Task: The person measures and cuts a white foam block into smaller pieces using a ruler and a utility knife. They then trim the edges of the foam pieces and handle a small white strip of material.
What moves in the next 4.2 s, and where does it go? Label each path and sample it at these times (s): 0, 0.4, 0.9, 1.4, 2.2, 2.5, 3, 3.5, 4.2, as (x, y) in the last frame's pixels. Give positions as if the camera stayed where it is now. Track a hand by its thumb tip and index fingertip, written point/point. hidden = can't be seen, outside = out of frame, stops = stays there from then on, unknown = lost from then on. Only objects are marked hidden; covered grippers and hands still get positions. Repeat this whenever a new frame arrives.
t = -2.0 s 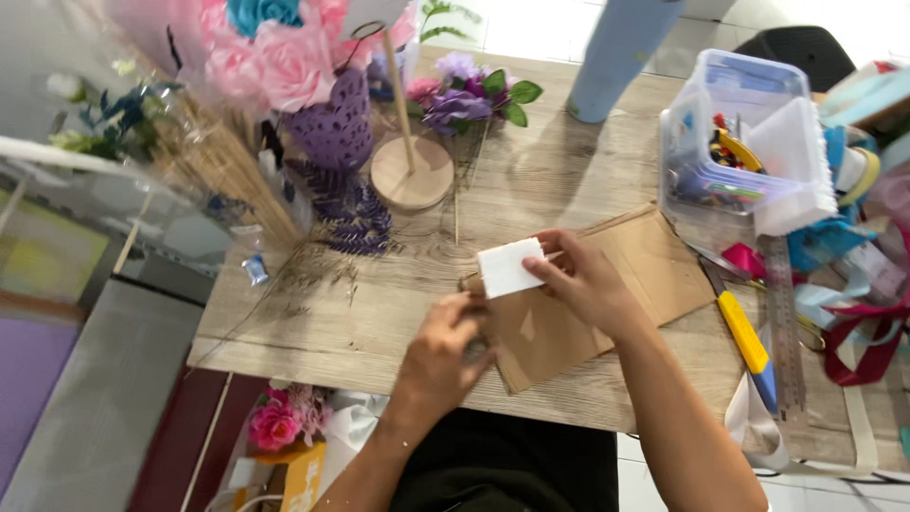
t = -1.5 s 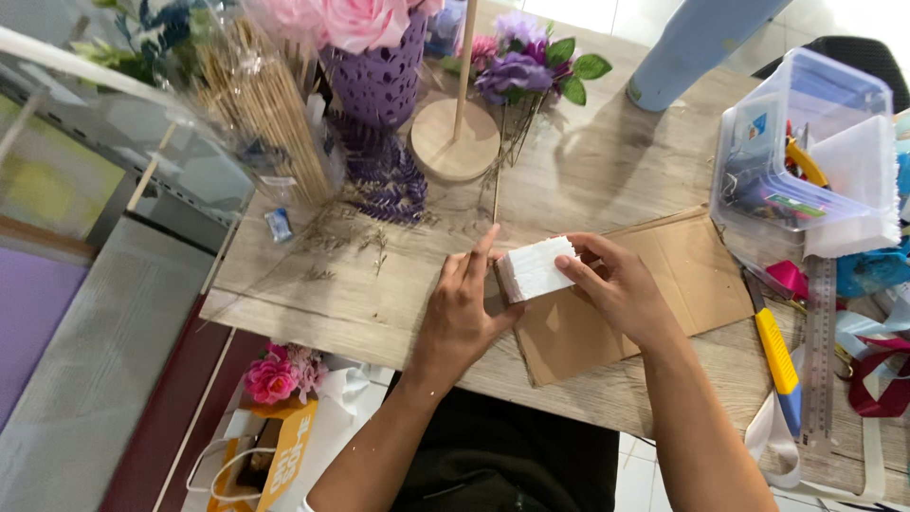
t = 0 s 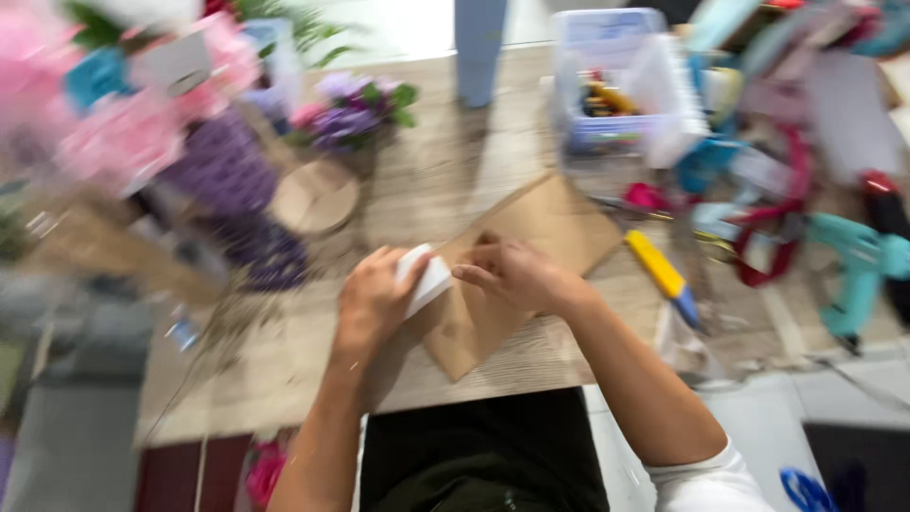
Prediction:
white foam block: (424, 279) (429, 281) (428, 278) (428, 279) (428, 281) (439, 275) (426, 282) (397, 272) (438, 251)
yellow and blue utility knife: (660, 272) (645, 254) (504, 276) (486, 306) (492, 315) (508, 330) (578, 252) (557, 289) (557, 282)
left hand: (428, 251)/(419, 262) (434, 256)/(419, 267) (435, 255)/(419, 266) (431, 258)/(421, 265) (434, 257)/(418, 271) (441, 256)/(419, 249) (434, 312)/(426, 270) (397, 302)/(405, 260) (436, 283)/(432, 220)
right hand: (456, 273)/(477, 282) (650, 281)/(657, 256) (503, 297)/(514, 293) (500, 342)/(477, 290) (503, 356)/(485, 303) (520, 368)/(498, 315) (571, 269)/(586, 260) (554, 306)/(574, 290) (555, 301)/(572, 293)

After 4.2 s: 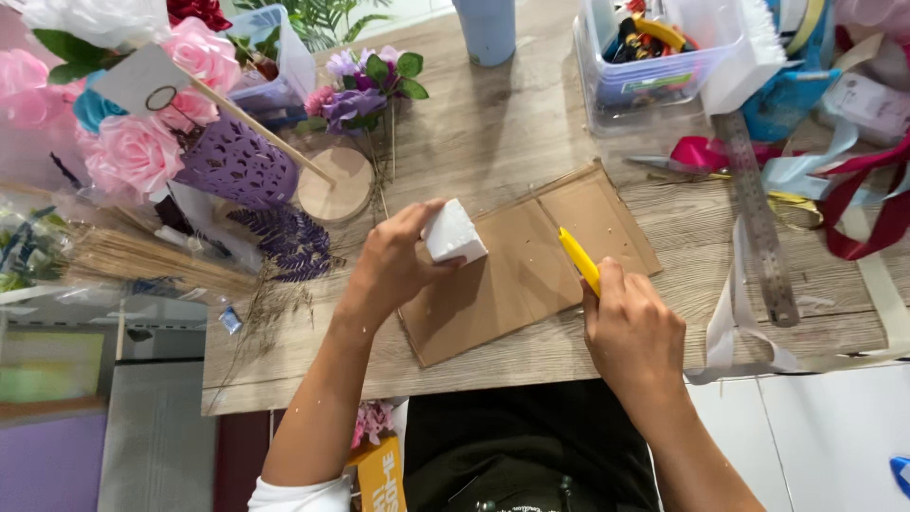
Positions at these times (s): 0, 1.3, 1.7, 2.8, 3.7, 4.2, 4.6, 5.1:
white foam block: (454, 235) (453, 234) (444, 232) (451, 228) (504, 219) (504, 218) (510, 218) (517, 217)
yellow and blue utility knife: (584, 265) (595, 259) (517, 281) (561, 287) (571, 262) (558, 251) (580, 300) (664, 277)
left hand: (455, 268)/(445, 202) (448, 275)/(436, 215) (457, 259)/(438, 220) (444, 261)/(444, 226) (493, 252)/(500, 176) (493, 254)/(502, 177) (503, 253)/(510, 169) (506, 252)/(520, 200)
right hand: (585, 285)/(606, 275) (586, 278)/(600, 274) (537, 317)/(497, 255) (575, 343)/(565, 279) (578, 286)/(548, 234) (572, 272)/(547, 237) (608, 335)/(570, 270) (648, 310)/(673, 252)

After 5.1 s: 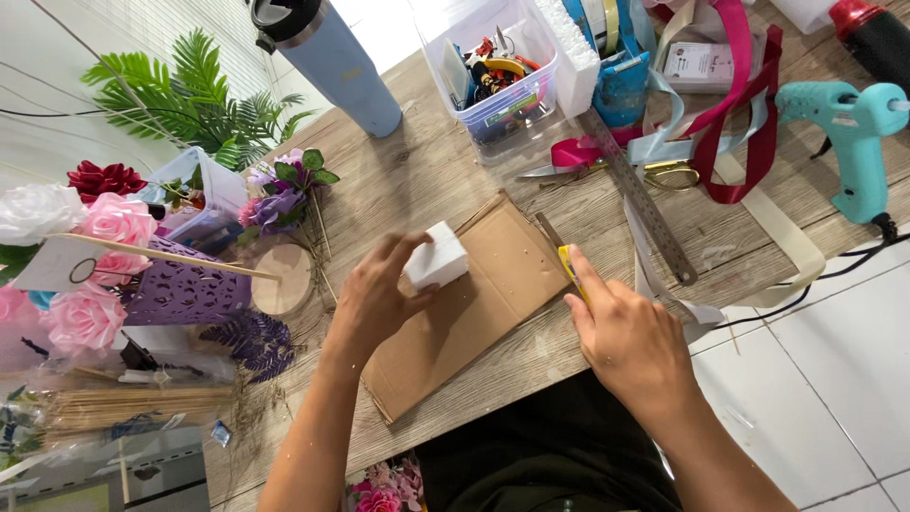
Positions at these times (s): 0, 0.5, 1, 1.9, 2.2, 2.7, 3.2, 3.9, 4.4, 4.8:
white foam block: (437, 257) (467, 233) (466, 234) (361, 216) stops
yellow and blue utility knife: (572, 270) (538, 263) (524, 278) (544, 210) (469, 178) (403, 236) (369, 285) (373, 288) (366, 291) (343, 286)
left hand: (434, 292)/(428, 244) (471, 259)/(449, 201) (470, 262)/(447, 206) (336, 217)/(297, 205) (392, 272)/(391, 269) (383, 283)/(382, 273) (362, 278)/(365, 257) (361, 279)/(364, 255) (352, 285)/(357, 259) (319, 272)/(345, 259)
right hand: (568, 305)/(572, 245) (539, 281)/(513, 241) (539, 293)/(513, 267) (533, 220)/(553, 222) (459, 150)/(472, 203) (397, 234)/(400, 251) (370, 291)/(361, 296) (376, 298)/(353, 291) (374, 298)/(353, 296) (371, 290)/(390, 319)

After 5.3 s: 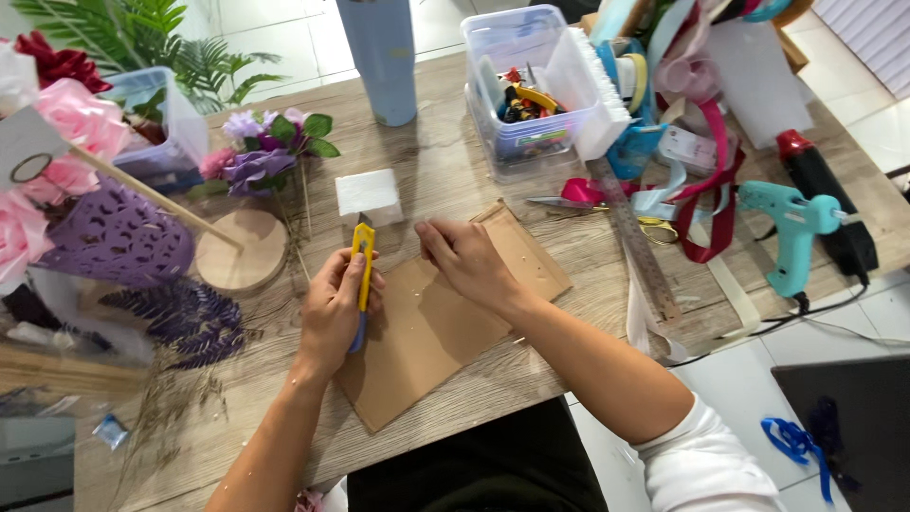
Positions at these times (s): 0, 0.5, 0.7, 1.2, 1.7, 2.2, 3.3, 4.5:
yellow and blue utility knife: (360, 277) (369, 280) (369, 281) (371, 283) (375, 283) (467, 275) (552, 251) (556, 250)
left hand: (359, 254)/(377, 257) (373, 257)/(387, 258) (373, 257)/(387, 257) (377, 258)/(392, 260) (381, 261)/(395, 261) (479, 255)/(490, 259) (566, 233)/(572, 236) (568, 230)/(574, 234)
right hand: (421, 223)/(428, 258) (436, 214)/(444, 241) (435, 215)/(442, 239) (437, 215)/(445, 235) (437, 219)/(446, 231) (659, 141)/(660, 145) (694, 141)/(697, 137) (709, 121)/(711, 121)

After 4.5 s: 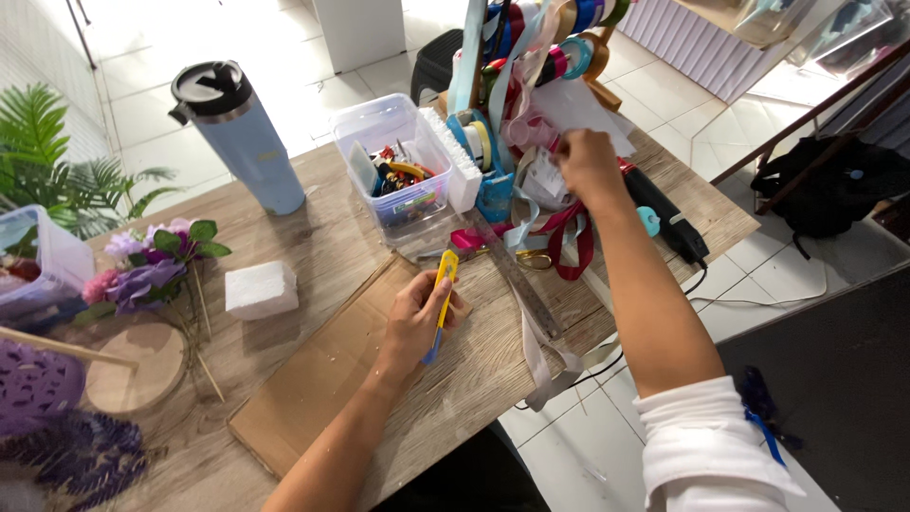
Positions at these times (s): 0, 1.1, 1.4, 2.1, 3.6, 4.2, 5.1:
yellow and blue utility knife: (442, 299) (265, 340) (256, 341) (260, 338) (260, 345) (273, 338) (296, 339)
small white paper card: hidden (304, 316) (311, 325) (311, 330) (288, 330) (313, 335) (304, 296)
left hand: (447, 279)/(456, 281) (295, 335)/(281, 318) (283, 328)/(275, 314) (287, 327)/(275, 320) (285, 327)/(287, 329) (302, 328)/(303, 330) (302, 322)/(327, 347)
right hand: (550, 163)/(552, 163) (315, 317)/(301, 290) (324, 311)/(303, 313) (312, 316)/(306, 315) (304, 328)/(292, 334) (312, 329)/(308, 318) (305, 300)/(315, 290)

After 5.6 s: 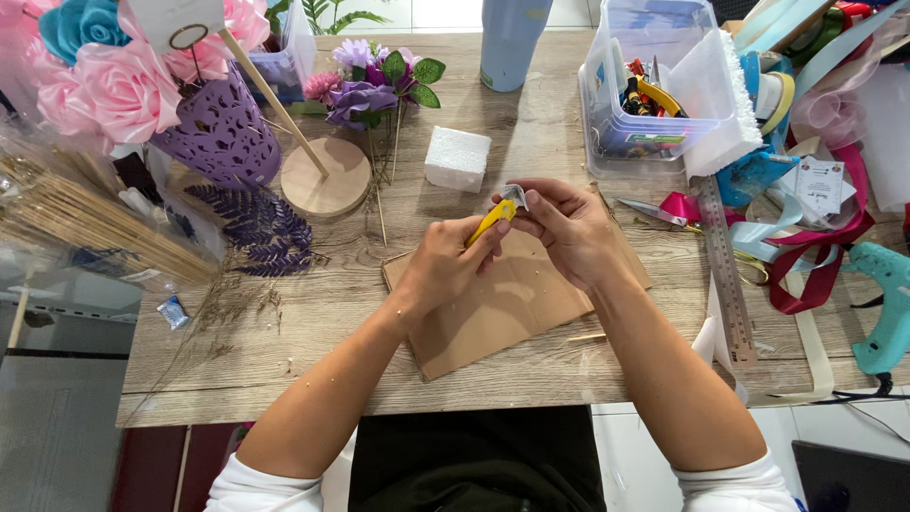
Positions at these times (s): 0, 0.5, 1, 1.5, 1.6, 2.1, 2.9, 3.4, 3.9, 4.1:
small white paper card: (515, 196) (519, 201) (522, 202) (519, 198) (522, 199) (525, 212) (529, 214) (540, 206) stops
left hand: (503, 224)/(497, 256) (504, 227)/(494, 258) (508, 230)/(497, 266) (506, 228)/(498, 263) (507, 229)/(497, 267) (509, 231)/(497, 273) stops
right hand: (526, 191)/(514, 180) (525, 197)/(519, 192) (525, 197)/(520, 202) (521, 201)/(522, 217) (524, 203)/(527, 222) (527, 201)/(526, 226) (533, 205)/(530, 226) stops

